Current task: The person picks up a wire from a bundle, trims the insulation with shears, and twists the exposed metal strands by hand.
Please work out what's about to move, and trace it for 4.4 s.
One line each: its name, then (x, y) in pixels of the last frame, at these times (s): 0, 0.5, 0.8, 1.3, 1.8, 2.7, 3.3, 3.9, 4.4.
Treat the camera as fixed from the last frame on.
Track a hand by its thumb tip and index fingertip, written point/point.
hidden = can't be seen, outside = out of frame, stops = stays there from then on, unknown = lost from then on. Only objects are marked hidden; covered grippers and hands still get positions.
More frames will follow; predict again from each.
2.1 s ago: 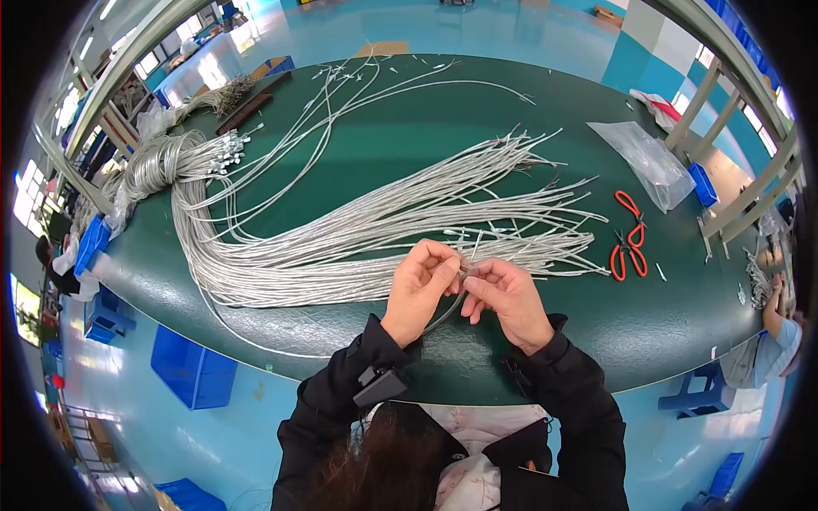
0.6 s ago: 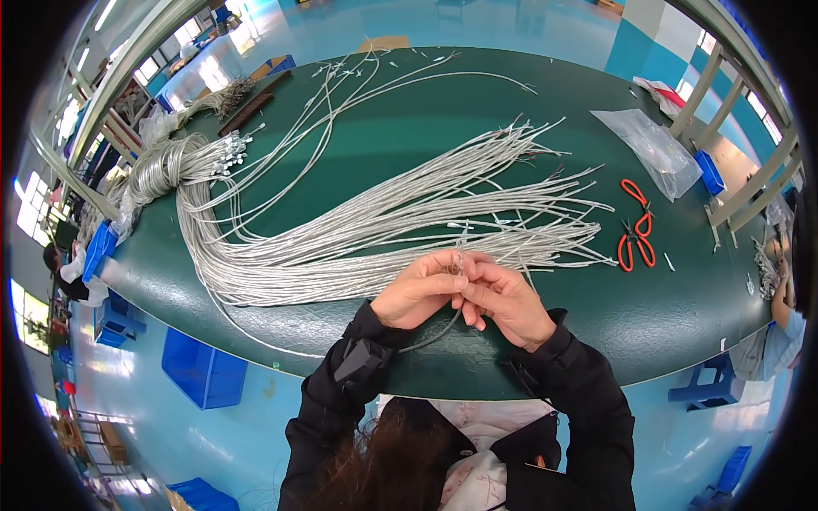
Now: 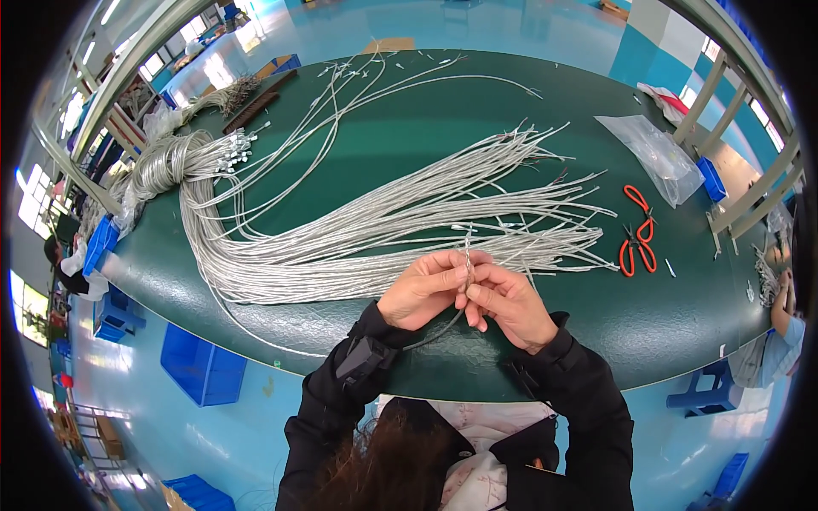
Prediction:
silver braided wire: (286, 350) (284, 352) (285, 344) (292, 335) (292, 334) (292, 341) (293, 333) (296, 317) (291, 331)
left hand: (463, 270)/(470, 277) (452, 250)/(462, 254) (465, 256)/(470, 251) (471, 271)/(467, 270) (476, 274)/(478, 272) (471, 274)/(474, 268) (476, 276)/(477, 263) (469, 277)/(471, 271) (462, 274)/(472, 273)
right hand: (474, 286)/(461, 285) (482, 274)/(471, 273) (485, 273)/(475, 273) (485, 277)/(482, 272) (490, 273)/(485, 268) (483, 280)/(480, 281) (492, 273)/(487, 268) (490, 276)/(489, 269) (492, 269)/(492, 259)

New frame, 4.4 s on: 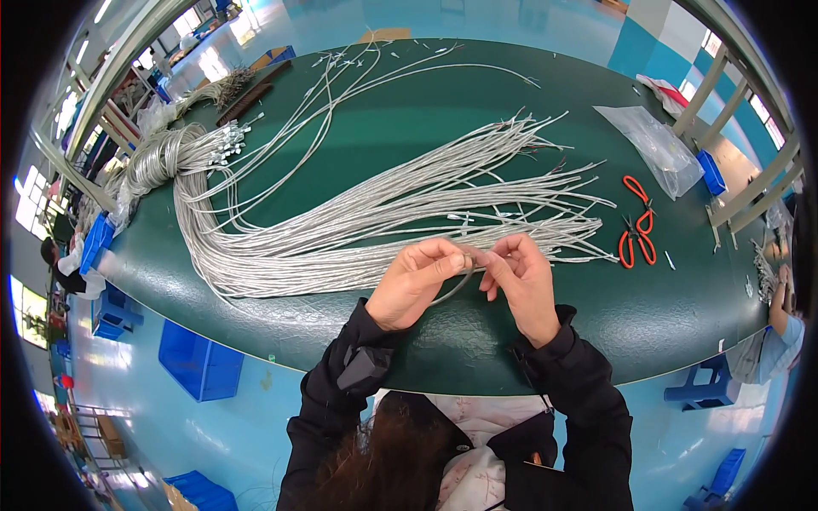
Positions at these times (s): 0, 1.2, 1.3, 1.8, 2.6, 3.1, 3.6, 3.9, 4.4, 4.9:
silver braided wire: (284, 324) (269, 342) (268, 344) (294, 342) (290, 350) (291, 349) (291, 348) (291, 348) (291, 348) (282, 347)
red-handled shears: (635, 244) (631, 244) (630, 245) (654, 248) (510, 281) (495, 288) (496, 287) (496, 286) (496, 284) (590, 266)
left hand: (458, 264)/(469, 263) (473, 268)/(475, 266) (472, 270)/(474, 268) (484, 257)/(486, 252) (444, 240)/(441, 234) (465, 259)/(464, 252) unknown
right hand: (489, 260)/(489, 249) (646, 243)/(653, 240) (637, 248)/(647, 243) (655, 254)/(655, 249) (492, 289)/(490, 273) (482, 293)/(479, 281) (487, 283)/(477, 281) (485, 283)/(480, 279) (488, 283)/(488, 273) (591, 255)/(599, 247)

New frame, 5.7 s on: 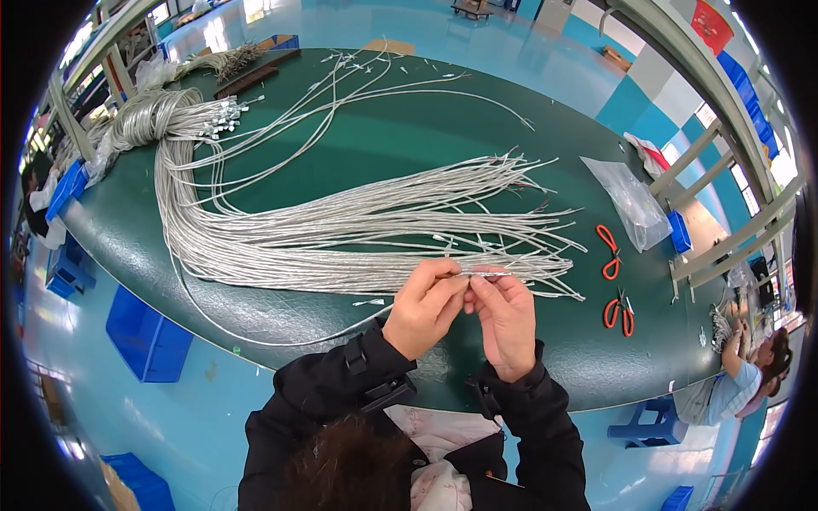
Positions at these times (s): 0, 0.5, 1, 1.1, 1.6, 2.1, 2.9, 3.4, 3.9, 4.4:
silver braided wire: (256, 341) (258, 340) (258, 339) (241, 337) (245, 334) (410, 334) (258, 333) (288, 321) (426, 336) (263, 332)
left hand: (459, 289)/(464, 281) (463, 296)/(463, 298) (463, 298)/(460, 301) (450, 299)/(447, 303) (443, 283)/(443, 287) (430, 281)/(427, 281) (433, 283)/(433, 283) (446, 293)/(438, 302) (439, 284)/(442, 294) (455, 284)/(468, 270)
right hand: (479, 280)/(475, 271) (482, 288)/(478, 279) (480, 298)/(476, 293) (468, 296)/(463, 293) (510, 281)/(508, 262) (466, 287)/(455, 290) (446, 295)/(442, 292) (471, 294)/(471, 287) (465, 287)/(453, 295) (473, 295)/(465, 300)

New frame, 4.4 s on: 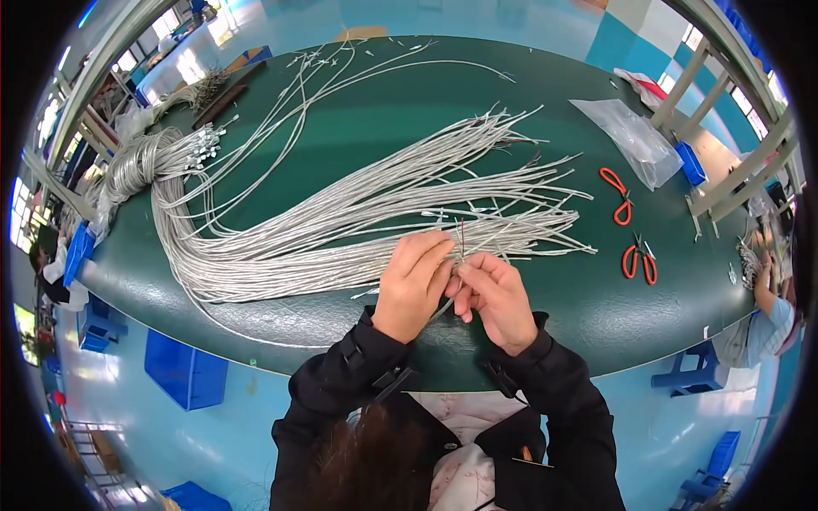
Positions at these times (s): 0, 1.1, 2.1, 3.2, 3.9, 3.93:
silver braided wire: (262, 341) (262, 322) (265, 335) (277, 328) (273, 316) (273, 314)
left hand: (445, 259)/(454, 243) (448, 274)/(450, 261) (451, 276)/(452, 269) (451, 269)/(452, 264) (460, 278)/(458, 249) (460, 278)/(459, 250)

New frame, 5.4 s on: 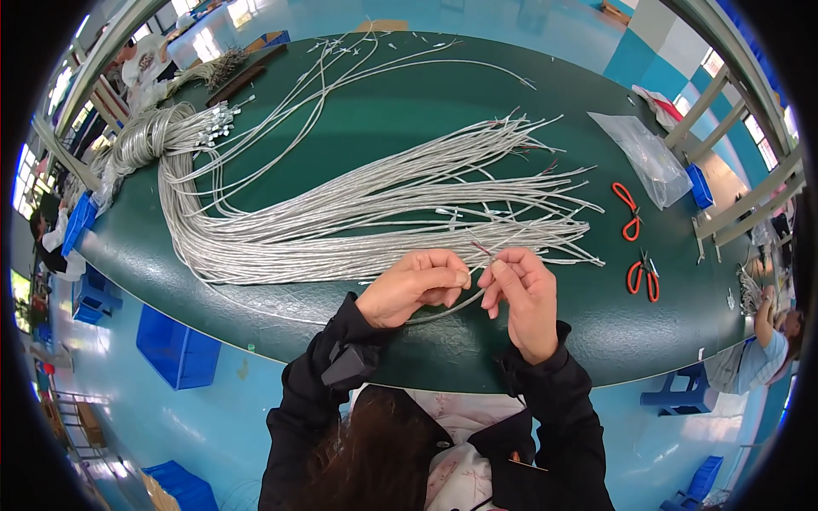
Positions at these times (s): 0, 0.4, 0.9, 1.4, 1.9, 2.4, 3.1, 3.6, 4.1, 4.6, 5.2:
silver braided wire: (275, 316) (280, 315) (279, 320) (280, 319) (274, 323) (272, 345) (256, 214) (253, 218) hidden hidden hidden
silver braided wire: hidden hidden hidden hidden hidden hidden hidden hidden (248, 246) (233, 216) (319, 279)
left hand: (460, 277)/(463, 284) (441, 241)/(448, 237) (465, 268)/(470, 265) (459, 271)/(462, 268) (450, 263)/(452, 258) (397, 236)/(394, 229) (434, 475)/(446, 481) outside (269, 258)/(270, 250) (292, 226)/(290, 219) (440, 301)/(440, 293)
right hand: (499, 265)/(495, 262) (498, 264)/(491, 264) (481, 276)/(475, 275) (473, 283)/(476, 277) (461, 289)/(466, 283) (469, 316)/(473, 314) (582, 205)/(569, 208) (572, 225)/(562, 229) (562, 234)/(553, 240) (540, 247)/(532, 253) (554, 254)/(523, 222)

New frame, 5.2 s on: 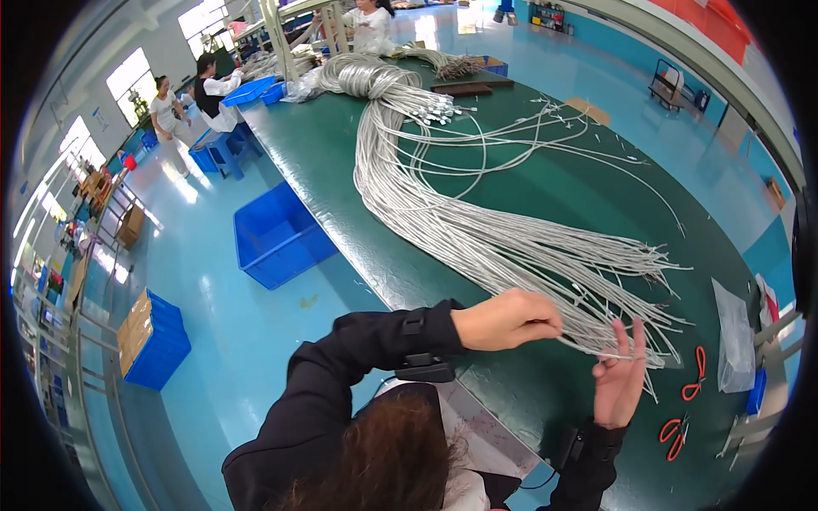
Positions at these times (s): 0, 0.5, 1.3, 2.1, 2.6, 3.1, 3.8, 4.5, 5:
silver braided wire: (479, 268) (463, 238) (459, 267) (450, 280) (459, 275) (464, 272) (458, 275) stops
left hand: (553, 335)/(555, 331) (543, 289)/(543, 288) (570, 341)/(583, 329) (590, 351)/(583, 364) (593, 344)/(588, 359) (585, 340)/(590, 334) (581, 341)/(581, 339) stops
right hand: (637, 353)/(628, 324) (626, 344)/(607, 341) (610, 348)/(597, 335) (615, 349)/(600, 345) (610, 347)/(597, 340) (594, 351)/(587, 348) (586, 349)/(585, 345) (587, 348)/(593, 346) (587, 351)/(592, 350)

